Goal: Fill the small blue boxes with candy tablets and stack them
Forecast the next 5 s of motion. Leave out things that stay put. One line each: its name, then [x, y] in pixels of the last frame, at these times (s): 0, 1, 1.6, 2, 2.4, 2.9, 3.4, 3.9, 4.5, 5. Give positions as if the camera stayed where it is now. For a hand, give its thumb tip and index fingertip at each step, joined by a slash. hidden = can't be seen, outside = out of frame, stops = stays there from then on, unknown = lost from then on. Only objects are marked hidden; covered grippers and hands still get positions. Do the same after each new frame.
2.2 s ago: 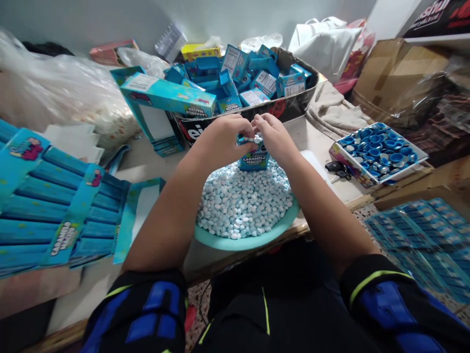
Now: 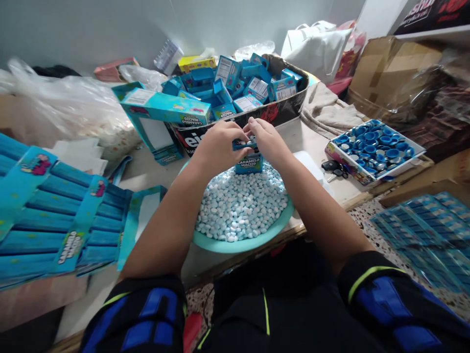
left hand: [250, 152]/[251, 144] [255, 147]/[254, 141] [254, 155]/[260, 143] [253, 157]/[261, 141] [256, 165]/[262, 144] [257, 156]/[259, 148] [253, 153]/[253, 143] [253, 153]/[259, 143] [251, 156]/[254, 145] [250, 147]/[245, 135]
right hand: [244, 114]/[244, 135] [249, 106]/[246, 134] [255, 105]/[245, 133] [253, 102]/[243, 134] [253, 101]/[241, 131] [249, 96]/[241, 128] [254, 101]/[246, 129] [247, 108]/[243, 133] [240, 120]/[241, 138] [239, 121]/[238, 121]

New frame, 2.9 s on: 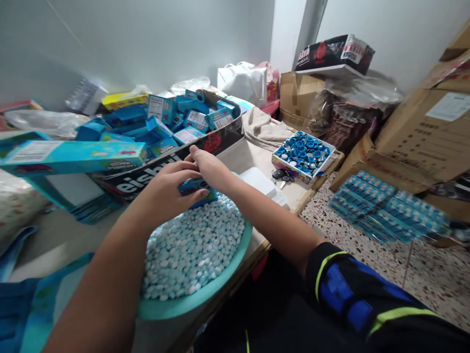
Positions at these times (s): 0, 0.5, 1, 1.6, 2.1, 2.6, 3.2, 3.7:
small blue candy box: [198, 191] [199, 192] [199, 194] [197, 193] [194, 188] [202, 186] [265, 164] [258, 174]
left hand: [206, 189]/[207, 180] [202, 187]/[201, 176] [203, 186]/[208, 175] [202, 190]/[204, 178] [198, 183]/[189, 172] [214, 185]/[194, 170] [218, 203]/[212, 185] [213, 216]/[213, 208]
right hand: [181, 137]/[184, 165] [189, 140]/[191, 165] [184, 147]/[189, 170] [181, 158]/[187, 174] [178, 161]/[179, 159] [197, 164]/[198, 157] [261, 161]/[272, 141] [258, 173]/[259, 160]

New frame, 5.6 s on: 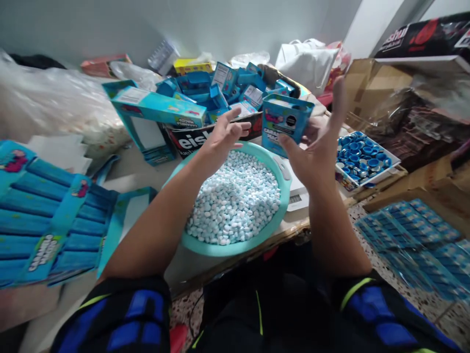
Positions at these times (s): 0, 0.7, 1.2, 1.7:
small blue candy box: [290, 155] [243, 168] [238, 165] [234, 140]
left hand: [239, 121]/[246, 113] [255, 140]/[254, 142] [246, 133]/[242, 150] [222, 114]/[230, 124]

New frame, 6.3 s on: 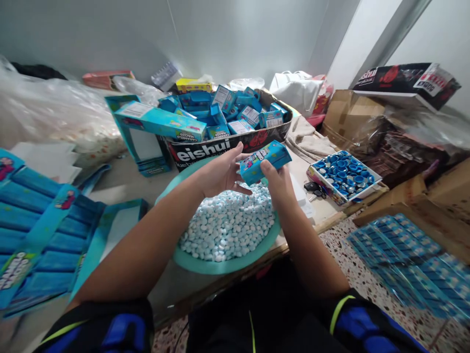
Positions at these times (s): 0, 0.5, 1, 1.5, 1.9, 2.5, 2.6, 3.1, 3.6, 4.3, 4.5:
small blue candy box: [264, 163] [271, 160] [272, 159] [263, 157] [253, 143] [326, 158] [319, 166] [294, 178] stops
left hand: [243, 144]/[262, 159] [256, 156]/[255, 158] [256, 160]/[254, 160] [259, 170]/[266, 150] [252, 154]/[245, 136] [258, 190]/[260, 168] [255, 200]/[255, 186] [250, 196]/[246, 193] [254, 182]/[249, 180] [245, 186]/[238, 183] [242, 191]/[239, 184]
right hand: [260, 158]/[254, 161] [283, 148]/[259, 151] [287, 146]/[263, 150] [280, 142]/[251, 152] [281, 147]/[264, 167] [308, 165]/[326, 166] [307, 170]/[323, 170] [301, 180]/[306, 176] [335, 180]/[326, 184] [224, 215]/[226, 207] [229, 212]/[229, 211]

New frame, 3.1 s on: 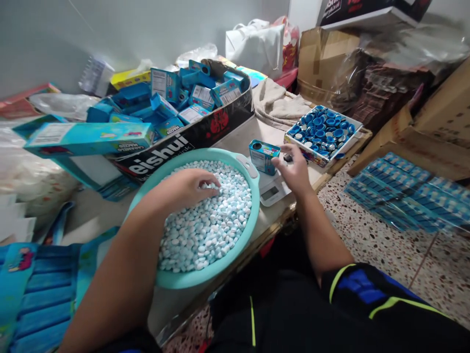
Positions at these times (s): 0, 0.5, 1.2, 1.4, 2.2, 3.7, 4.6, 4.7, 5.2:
left hand: [221, 193]/[219, 190] [220, 178]/[217, 176] [211, 186]/[208, 182] [210, 192]/[210, 181] [209, 195]/[212, 189] stops
right hand: [271, 159]/[277, 151] [308, 146]/[301, 152] [196, 224]/[199, 213] [200, 219]/[203, 216] [251, 148]/[252, 145] [253, 149]/[253, 144] [258, 147]/[264, 146] [256, 142]/[262, 142] [253, 148]/[258, 145]

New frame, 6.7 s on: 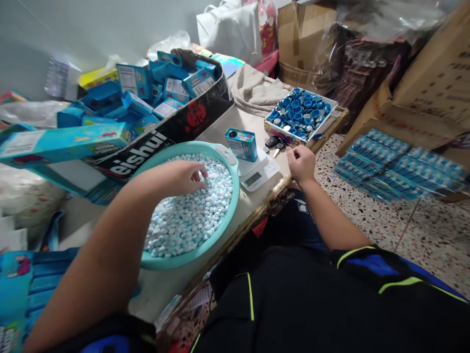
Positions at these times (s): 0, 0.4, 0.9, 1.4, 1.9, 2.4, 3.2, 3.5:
small blue candy box: [242, 145] [242, 145] [247, 149] [16, 216] [97, 255] [72, 258] stops
small blue candy box: [134, 80] [134, 80] [134, 80] [134, 80] [134, 80] [135, 96] [158, 212] [125, 195]
left hand: [206, 184]/[206, 180] [201, 187]/[199, 180] [98, 305]/[90, 296] [140, 293]/[148, 306] [146, 292]/[150, 304] [134, 297]/[134, 301] [139, 220]/[126, 200] [104, 198]/[80, 189]
right hand: [288, 148]/[292, 159] [288, 148]/[292, 159] [241, 162]/[240, 141] [36, 225]/outside [107, 255]/[68, 262] [125, 137]/[130, 117] [120, 195]/[127, 202] [160, 233]/[158, 209]

